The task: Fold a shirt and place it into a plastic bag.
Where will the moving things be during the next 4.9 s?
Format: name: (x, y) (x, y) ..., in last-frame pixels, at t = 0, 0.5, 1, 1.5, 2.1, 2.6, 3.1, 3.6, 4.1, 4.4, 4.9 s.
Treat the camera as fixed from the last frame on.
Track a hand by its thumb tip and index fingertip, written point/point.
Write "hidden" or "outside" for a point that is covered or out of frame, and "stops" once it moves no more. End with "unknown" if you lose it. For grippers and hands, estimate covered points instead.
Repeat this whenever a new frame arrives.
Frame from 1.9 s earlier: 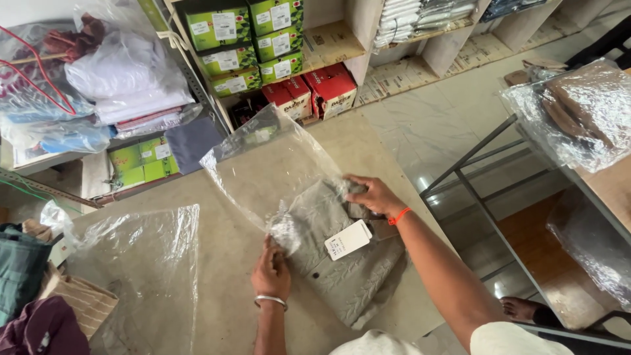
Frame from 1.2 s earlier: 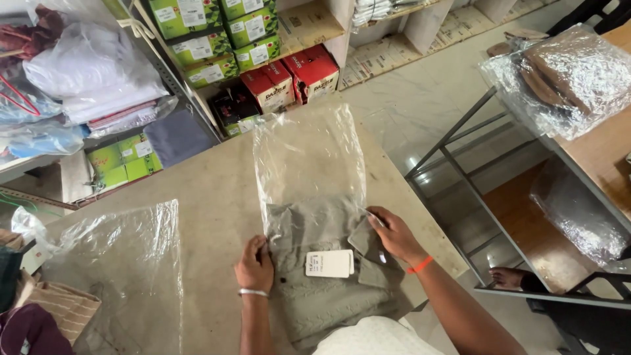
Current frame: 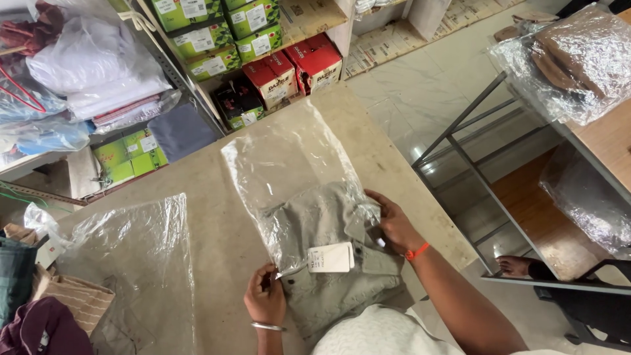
grey-green collared knit shirt with tag: (333, 256) (337, 261) (333, 255) (335, 257) (332, 255) (331, 246) (330, 251) (334, 258) (336, 269) (331, 283) (332, 234)
clear plastic bag: (296, 185) (305, 188) (292, 178) (298, 185) (296, 188) (302, 186) (319, 181) (320, 184) (320, 198) (301, 221) (273, 198)
left hand: (274, 276)/(273, 268) (276, 288)/(277, 279) (291, 279)/(282, 251) (374, 250)/(354, 209) (373, 225)/(372, 208) (367, 243)/(360, 215) (281, 279)/(271, 257) (279, 265)/(280, 248) (274, 298)/(278, 281) (280, 337)/(281, 316) (319, 285)/(318, 273)
right hand: (369, 222)/(364, 197) (371, 229)/(368, 221) (367, 218)/(370, 198) (366, 258)/(377, 225) (368, 260)/(370, 230) (360, 246)/(366, 222) (373, 258)/(375, 245) (393, 244)/(391, 216) (395, 272)/(388, 250) (394, 276)/(384, 258) (362, 203)/(352, 176)

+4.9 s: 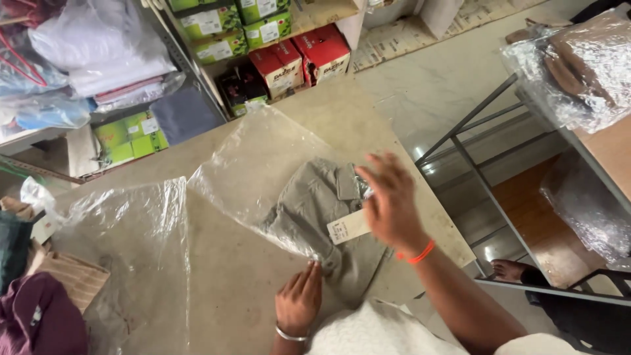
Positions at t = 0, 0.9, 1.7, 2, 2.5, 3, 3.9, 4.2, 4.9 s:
grey-green collared knit shirt with tag: (333, 225) (343, 216) (334, 207) (333, 208) (330, 210) (343, 221) (363, 226) (381, 196) (399, 183)
clear plastic bag: (276, 185) (274, 188) (266, 188) (266, 189) (258, 194) (265, 229) (277, 226) (266, 204) hidden
left hand: (317, 275)/(317, 263) (322, 275)/(321, 269) (321, 270)/(319, 273) (319, 271)/(318, 272) (323, 276)/(320, 280) (334, 237)/(347, 234) (356, 207)/(353, 191) (366, 197)/(364, 171) (287, 260)/(277, 218)
right hand: (366, 196)/(358, 167) (351, 296)/(356, 267) (339, 269)/(336, 252) (333, 270)/(333, 255) (351, 285)/(346, 261) (384, 288)/(395, 305) (384, 281)/(378, 295) (397, 268)/(383, 268) (433, 234)/(448, 179)

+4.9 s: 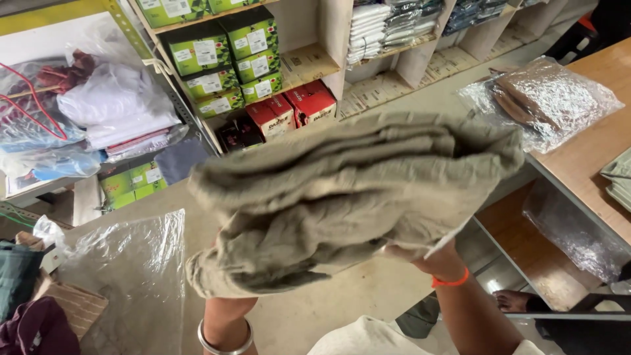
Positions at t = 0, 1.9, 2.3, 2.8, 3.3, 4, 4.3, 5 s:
grey-green collared knit shirt with tag: (350, 197) (353, 319) (317, 198) (323, 260) (333, 272) stops
clear plastic bag: hidden hidden (235, 252) (251, 280) (259, 277) (260, 266) (260, 265) (267, 254)
left hand: (258, 271)/(248, 234) outside/(229, 327) (297, 149)/(278, 134) (315, 215)/(311, 200) (322, 217)/(322, 206) (330, 205)/(330, 206) (333, 206)/(334, 205) (337, 202)/(336, 197)
right hand: (385, 241)/(392, 192) (424, 309)/(378, 278) (359, 242)/(351, 237) (361, 298)/(355, 292) (347, 222)/(357, 207) (353, 226)/(349, 220) (350, 226)/(347, 219) (349, 222)/(346, 220)

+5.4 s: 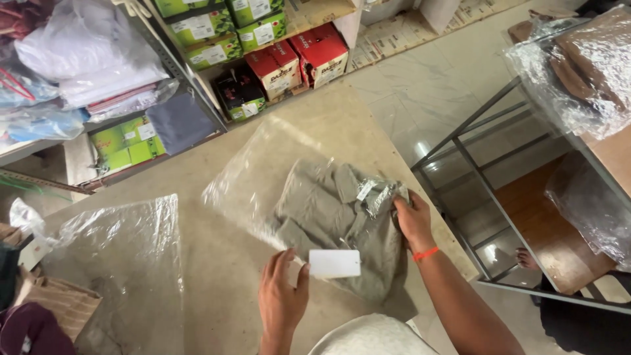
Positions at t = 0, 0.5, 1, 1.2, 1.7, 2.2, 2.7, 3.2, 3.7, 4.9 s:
grey-green collared knit shirt with tag: (345, 225) (341, 223) (338, 220) (342, 220) (335, 221) (335, 221) (335, 224) (334, 221) (331, 220) (298, 214)
clear plastic bag: (291, 192) (287, 191) (285, 185) (289, 186) (288, 190) (286, 191) (291, 195) (288, 193) (284, 193) (253, 212)
left hand: (309, 267)/(296, 249) (307, 283)/(290, 256) (301, 279)/(294, 264) (300, 281)/(292, 265) (312, 286)/(293, 257) (332, 287)/(296, 260) (342, 278)/(334, 264) (338, 274)/(337, 268) (337, 279)/(335, 272) (330, 285)/(331, 272)
right hand: (392, 197)/(390, 192) (325, 258)/(320, 223) (275, 258)/(265, 224) (277, 258)/(265, 226) (315, 306)/(306, 266) (355, 287)/(342, 274) (395, 274)/(376, 271) (381, 273)/(368, 258) (356, 282)/(356, 267) (324, 276)/(322, 257)

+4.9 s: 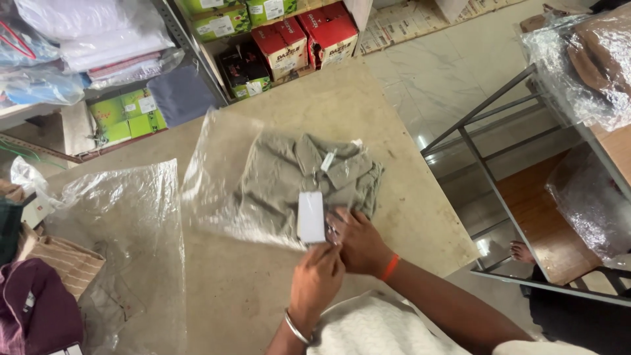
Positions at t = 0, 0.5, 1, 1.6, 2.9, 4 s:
grey-green collared knit shirt with tag: (311, 187) (328, 234) (326, 237) (327, 220) (344, 195) (298, 188)
clear plastic bag: (266, 182) (285, 232) (283, 234) (292, 202) (324, 172) (270, 184)
left hand: (339, 259)/(340, 247) (344, 210)/(348, 204) (361, 170)/(360, 172) (382, 169)/(381, 172) (324, 260)/(314, 247) (320, 264)/(319, 259)
right hand: (332, 252)/(330, 233) (390, 218)/(397, 202) (377, 193)/(376, 189) (379, 192)/(375, 191) (362, 246)/(368, 229) (332, 224)/(322, 192)

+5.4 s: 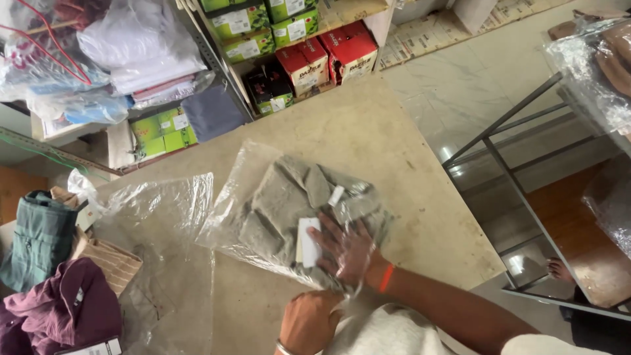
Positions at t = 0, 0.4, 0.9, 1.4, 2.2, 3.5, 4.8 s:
grey-green collared knit shirt with tag: (311, 219) (312, 234) (301, 221) (312, 197) (321, 208) (387, 248) (373, 227)
clear plastic bag: (294, 219) (297, 232) (297, 224) (312, 201) (318, 203) (382, 257) (374, 224)
left hand: (340, 305)/(341, 293) (400, 237)/(389, 209) (397, 227)/(395, 226) (388, 250)/(387, 209) (305, 266)/(275, 249) outside (359, 229)/(327, 212)
right hand: (319, 264)/(311, 230) (333, 287)/(325, 255) (308, 266)/(296, 230) (310, 258)/(311, 214) (382, 226)/(381, 216) (459, 130)/(444, 123) (372, 228)/(370, 196)

